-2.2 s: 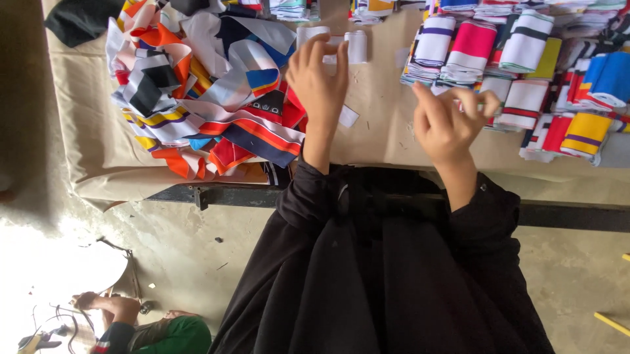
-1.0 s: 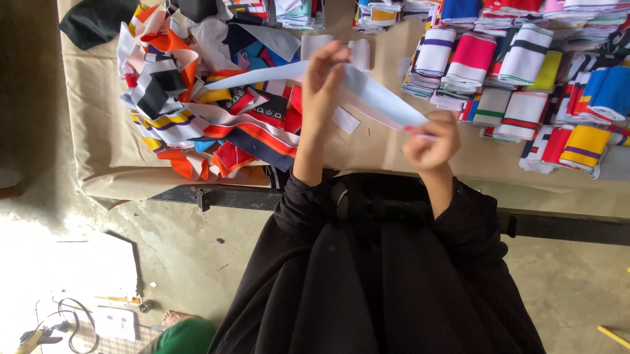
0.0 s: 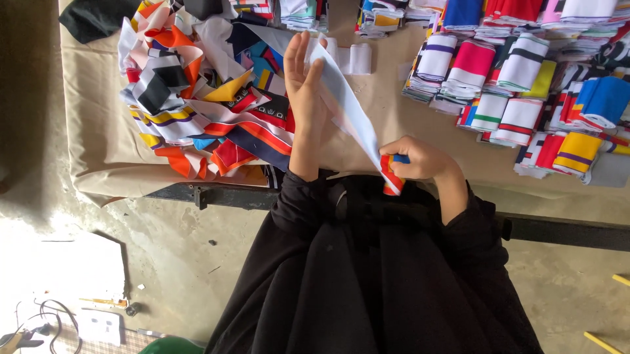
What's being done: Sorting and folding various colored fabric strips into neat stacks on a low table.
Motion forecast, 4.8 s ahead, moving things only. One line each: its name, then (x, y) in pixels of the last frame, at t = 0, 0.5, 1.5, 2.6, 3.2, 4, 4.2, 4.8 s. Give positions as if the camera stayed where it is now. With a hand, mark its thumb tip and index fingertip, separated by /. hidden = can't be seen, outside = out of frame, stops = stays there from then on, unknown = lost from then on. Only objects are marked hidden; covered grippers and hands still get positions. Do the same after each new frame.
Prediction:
blue fabric strip with red and yellow stripes: (343, 101) (361, 104) (372, 109) (377, 133) (380, 132) (382, 130) stops
left hand: (320, 63)/(299, 37) (360, 86)/(350, 40) (369, 92)/(353, 40) (388, 98)/(387, 55) (393, 98)/(381, 51) (393, 94)/(385, 51) (394, 93)/(384, 53) (401, 106)/(398, 103)
right hand: (398, 169)/(395, 172) (393, 127)/(387, 113) (369, 132)/(376, 136) (389, 117)/(402, 108) (391, 118)/(401, 103) (394, 115)/(400, 104) (402, 109)/(403, 104) (404, 103)/(404, 112)

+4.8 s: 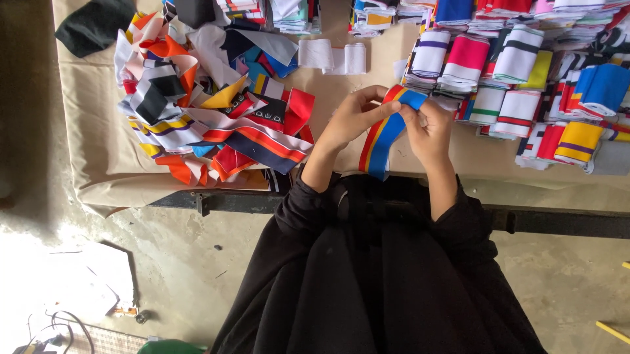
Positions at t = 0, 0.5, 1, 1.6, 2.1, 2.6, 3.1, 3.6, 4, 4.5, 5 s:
blue fabric strip with red and yellow stripes: (383, 129) (384, 126) (387, 130) (387, 131) (383, 131) (386, 132) (386, 134) (385, 131) (383, 125) (387, 118) (388, 116)
left hand: (398, 105)/(395, 102) (398, 99)/(395, 91) (385, 94)/(396, 91) (377, 87)/(390, 102) (383, 99)/(386, 97) (389, 111)/(394, 101) (376, 94)/(383, 105) (383, 94)/(391, 99) (386, 99)/(397, 96) (385, 102)/(391, 97) (386, 97)/(396, 87)
right hand: (400, 103)/(401, 111) (404, 103)/(404, 102) (421, 103)/(401, 105) (420, 103)/(400, 108) (408, 111)/(412, 87) (407, 105)/(405, 100) (416, 101)/(404, 104) (413, 104)/(404, 88) (395, 110)/(401, 95) (405, 103)/(407, 96) (407, 111)/(402, 87)

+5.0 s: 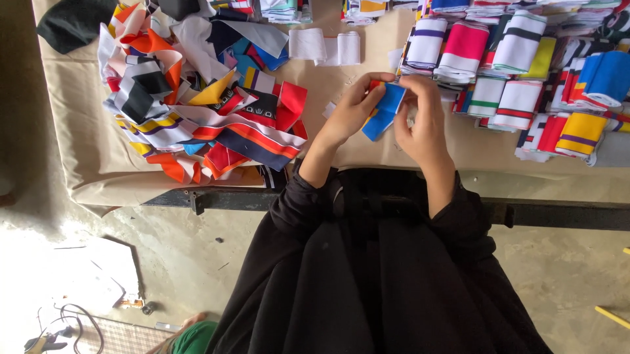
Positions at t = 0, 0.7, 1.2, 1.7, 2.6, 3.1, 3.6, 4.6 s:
blue fabric strip with red and yellow stripes: (385, 108) (388, 105) (393, 104) (389, 101) (392, 105) (388, 102) (388, 100) (443, 90)
left hand: (383, 88)/(394, 77) (384, 92)/(389, 66) (376, 97)/(386, 89) (381, 91)/(387, 92) (385, 94)/(393, 85) (384, 98)/(393, 78) (381, 101)/(382, 61) (391, 96)/(386, 64)
right hand: (404, 102)/(399, 77) (390, 109)/(394, 92) (410, 98)/(394, 103) (413, 107)/(417, 74) (398, 107)/(402, 93) (406, 104)/(388, 96) (397, 110)/(402, 95) (458, 93)/(464, 82)

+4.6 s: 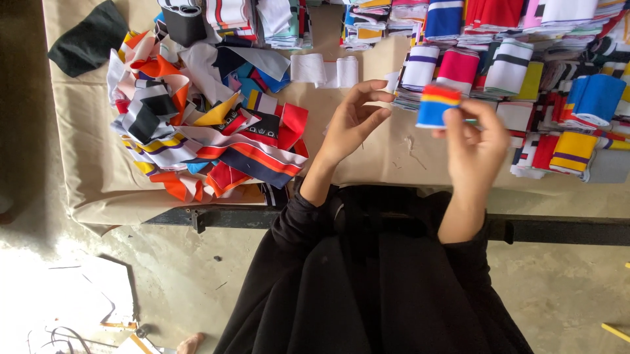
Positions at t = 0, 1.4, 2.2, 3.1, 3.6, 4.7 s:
blue fabric strip with red and yellow stripes: (438, 107) (465, 69) stops
yellow and white fabric strip: (217, 113) (217, 113) (271, 118) (318, 106) (348, 111) (354, 123)
left hand: (390, 112)/(385, 83) (290, 92)/(269, 77) (343, 106)/(345, 76) (327, 101)/(334, 87) (348, 128)/(370, 83) (344, 91)/(339, 58)
right hand: (452, 109)/(457, 99) (394, 121)/(382, 116) (367, 136)/(373, 100) (400, 142)/(397, 144) (380, 134)/(371, 109) (384, 156)/(373, 159)

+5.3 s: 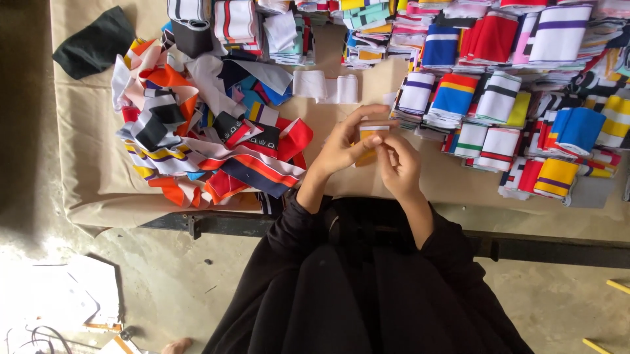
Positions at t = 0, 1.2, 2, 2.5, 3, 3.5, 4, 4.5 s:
yellow and white fabric strip: (370, 144) (343, 144) (336, 157) (348, 157) (345, 157) (339, 161) (349, 158) (351, 153)
left hand: (382, 141)/(387, 112) (333, 117)/(320, 88) (325, 123)/(320, 108) (360, 146)/(353, 112) (341, 124)/(334, 104) (334, 121)/(329, 97) (348, 132)/(345, 102) (356, 135)/(337, 98)
right hand: (378, 143)/(375, 136) (348, 180)/(352, 182) (353, 174)/(351, 155) (352, 156)/(359, 149) (348, 160)/(350, 165) (346, 171)/(356, 179) (357, 149)/(355, 143) (359, 149)/(359, 132)

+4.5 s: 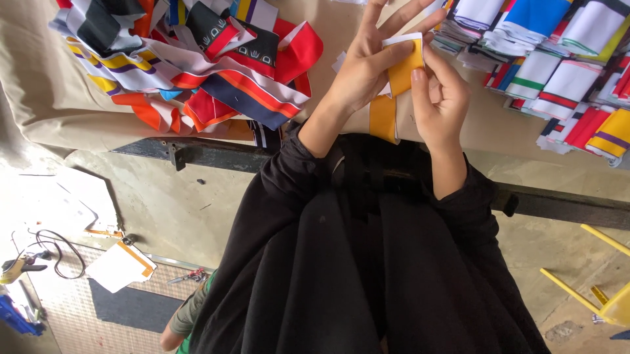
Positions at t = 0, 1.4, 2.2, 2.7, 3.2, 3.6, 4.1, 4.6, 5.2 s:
yellow and white fabric strip: (397, 79) (383, 89) (400, 91) (403, 96) (399, 91) (396, 89) (391, 91) (394, 86) (402, 91)
left hand: (411, 51)/outside (398, 57)/outside (400, 84)/(401, 64) (399, 75)/(411, 69) (397, 68)/(398, 72) (391, 44)/(405, 62) (400, 70)/(406, 59) (409, 60)/(412, 47) (395, 69)/(419, 46)
right hand: (414, 74)/(421, 48) (399, 84)/(405, 71) (417, 75)/(420, 63) (430, 84)/(414, 71) (430, 76)/(413, 60) (428, 78)/(414, 60) (419, 69)/(415, 41) (403, 80)/(414, 46) (429, 71)/(434, 62)

